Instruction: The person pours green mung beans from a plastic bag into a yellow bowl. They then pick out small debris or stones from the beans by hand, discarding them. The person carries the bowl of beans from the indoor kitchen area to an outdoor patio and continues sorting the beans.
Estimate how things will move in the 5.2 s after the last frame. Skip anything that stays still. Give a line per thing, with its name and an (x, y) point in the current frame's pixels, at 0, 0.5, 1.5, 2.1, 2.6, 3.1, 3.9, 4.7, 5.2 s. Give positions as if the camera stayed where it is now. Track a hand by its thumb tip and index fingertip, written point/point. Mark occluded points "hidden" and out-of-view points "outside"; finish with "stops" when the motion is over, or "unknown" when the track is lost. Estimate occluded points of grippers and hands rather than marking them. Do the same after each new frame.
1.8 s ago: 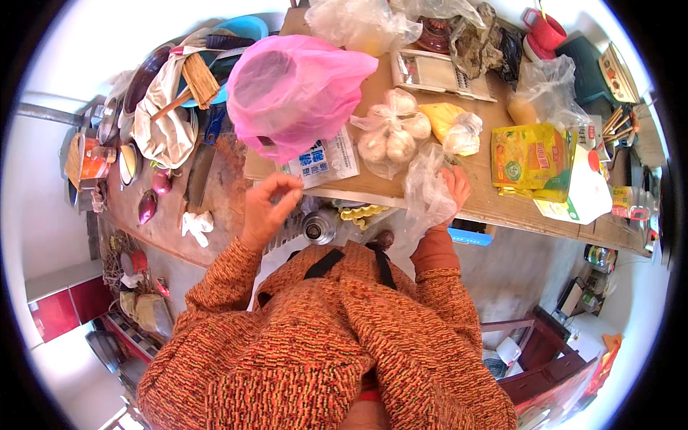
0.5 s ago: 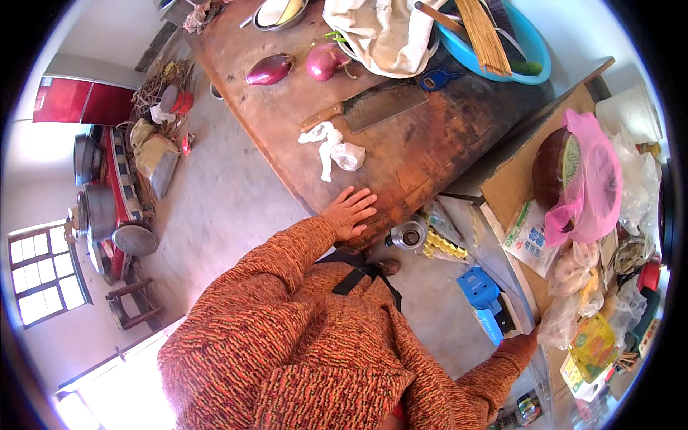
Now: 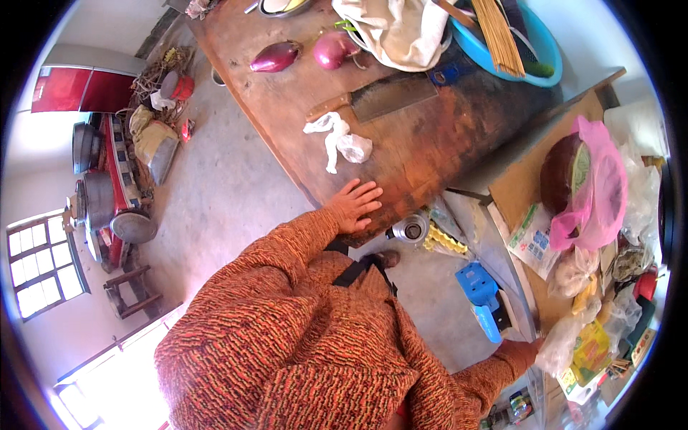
clear plastic bag of mung beans: (565, 339) (523, 373) (403, 292) (338, 235) (298, 186) (316, 158) (333, 167) stops
light wooden chair: hidden hidden hidden (306, 361) (306, 361) (306, 361) (317, 363) (318, 350) (310, 329)
left hand: (367, 220)/(378, 203) (351, 208)/(363, 191) (349, 199)/(366, 177) (344, 146)/(358, 128) (354, 171)/(370, 152) (323, 191)/(342, 173) (327, 189)/(335, 183) (321, 178)/(333, 172) (324, 178)/(337, 170)
right hand: (538, 331)/(542, 334) (496, 336)/(502, 339) (407, 252)/(411, 248) (344, 202)/(352, 199) (341, 220)/(343, 222) (329, 194)/(359, 179) (328, 332)/(334, 336) (318, 318)/(324, 319) (299, 282)/(305, 282)

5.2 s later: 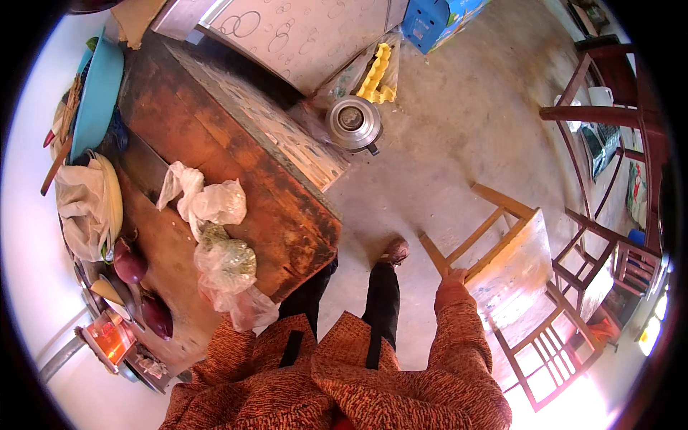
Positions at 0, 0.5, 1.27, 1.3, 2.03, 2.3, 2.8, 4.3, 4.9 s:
light wooden chair: (514, 277) (477, 295) (425, 329) (423, 330) (458, 282) stops
left hand: (249, 286)/(233, 269) (239, 295)/(223, 278) (245, 307)/(216, 289) (245, 308)/(216, 289) (225, 317)/(192, 295) (214, 322)/(184, 293) (185, 322)/(160, 298) (186, 340)/(170, 327) (185, 327)/(172, 312)
right hand: (445, 281)/(447, 270) (402, 317)/(407, 299) (356, 349)/(358, 339) (353, 348)/(356, 338) (331, 321)/(336, 306) (218, 252)/(236, 227) (188, 236)/(209, 220) (200, 282)/(219, 253) (196, 267)/(216, 237)

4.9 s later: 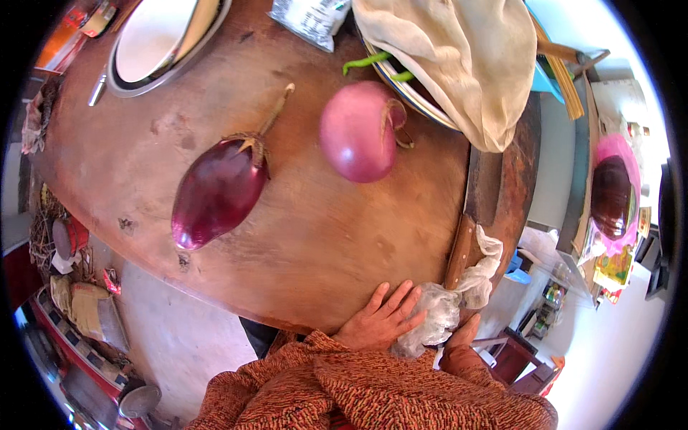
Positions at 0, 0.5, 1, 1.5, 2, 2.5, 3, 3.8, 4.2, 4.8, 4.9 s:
clear plastic bag of mung beans: (432, 317) (432, 317) (432, 317) (432, 317) (432, 317) (432, 317) (414, 317) (363, 326) (359, 324) (352, 311) (350, 309)
left hand: (404, 330)/(422, 309) (402, 328)/(419, 309) (388, 339)/(401, 321) (371, 355)/(374, 341) (369, 380)/(383, 370) (369, 369)/(384, 364) (386, 378)/(398, 371) (362, 401)/(358, 389) (358, 427)/(351, 426) (123, 386)/(110, 376) (96, 341)/(82, 327)
right hand: (481, 313)/(468, 294) (478, 311)/(466, 298) (463, 308)/(446, 298) (423, 301)/(412, 292) (429, 315)/(421, 302) (447, 333)/(442, 320) (463, 348)/(457, 337) (374, 403)/(406, 406) (359, 390)/(372, 375) (358, 385)/(369, 372) (355, 380)/(365, 366)

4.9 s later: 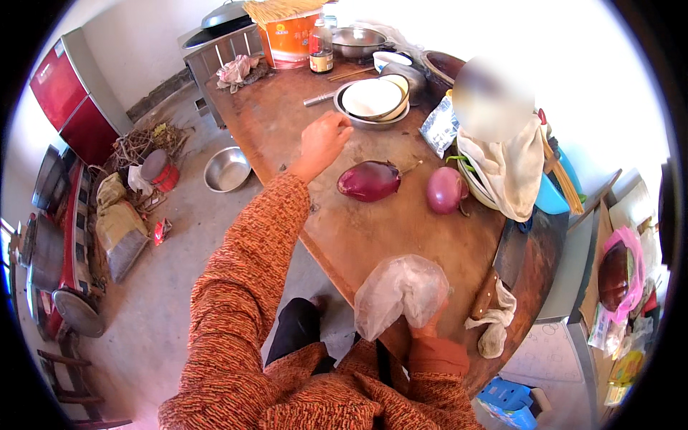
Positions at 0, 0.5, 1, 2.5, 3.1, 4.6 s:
clear plastic bag of mung beans: (402, 292) (399, 299) (398, 297) (395, 300) (395, 299) (457, 304)
white bowl: (372, 98) (370, 96) (369, 93) (303, 106) stops
yellow enamel bowl: (398, 91) (398, 91) (398, 91) (398, 91) (398, 91) (376, 206)
left hand: (348, 128)/(344, 123) (366, 113)/(363, 110) (361, 105)/(364, 103) (296, 121)/(297, 117) (347, 111)/(343, 101) (337, 258)/(348, 250)
right hand: (407, 287)/(420, 274) (402, 276)/(412, 265) (401, 269)/(410, 260) (398, 271)/(405, 266) (399, 270)/(405, 266) (434, 293)/(439, 293)

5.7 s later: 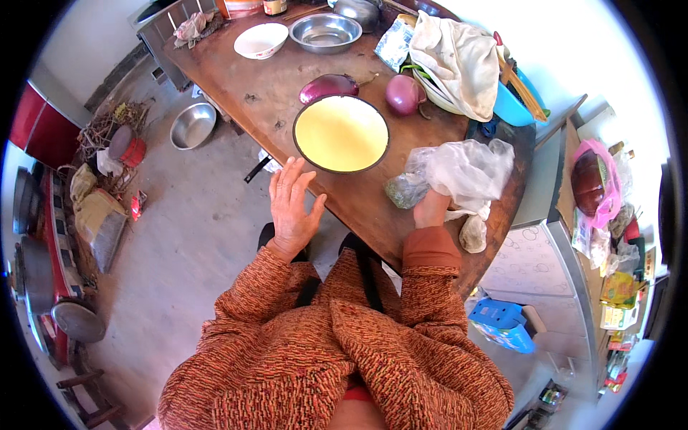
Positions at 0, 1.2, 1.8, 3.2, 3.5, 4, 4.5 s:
clear plastic bag of mung beans: (451, 174) (455, 160) (419, 168) (385, 148) (392, 152) (376, 131) (353, 115)
left hand: (320, 195)/(312, 173) (358, 174)/(354, 143) (422, 193)/(431, 165) (343, 227)/(344, 211) (311, 157)/(282, 94) (321, 175)/(300, 158) (317, 176)/(301, 155)
right hand: (439, 165)/(443, 154) (507, 192)/(507, 170) (501, 212)/(492, 193) (452, 160)/(453, 148) (450, 150)/(453, 137) (412, 81)/(426, 72) (364, 56)/(380, 45)

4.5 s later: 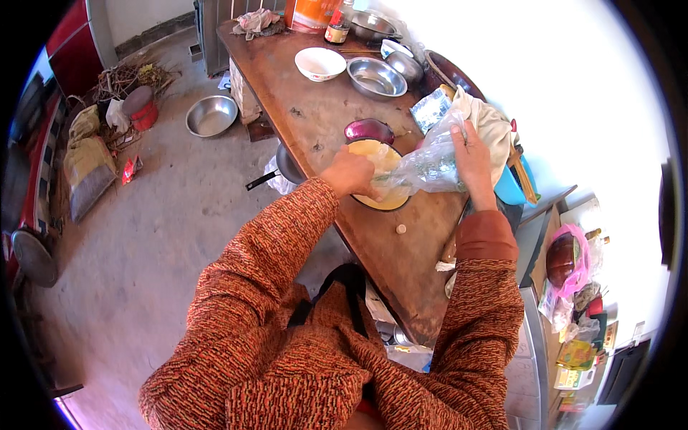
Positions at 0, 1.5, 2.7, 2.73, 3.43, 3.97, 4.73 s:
clear plastic bag of mung beans: (426, 163) (426, 142) (411, 145) (413, 145) (417, 143) (412, 128) (421, 129)
left hand: (377, 201)/(363, 180) (425, 104)/(429, 108) (399, 94)/(405, 97) (399, 93)/(404, 96) (397, 99)/(382, 95) (424, 159)/(419, 148) (424, 167)/(422, 156)
right hand: (455, 128)/(460, 122) (450, 127)/(449, 131) (421, 198)/(423, 193) (425, 198)/(426, 194) (466, 142)/(466, 144) (460, 145)/(461, 142) (444, 152)/(447, 115)

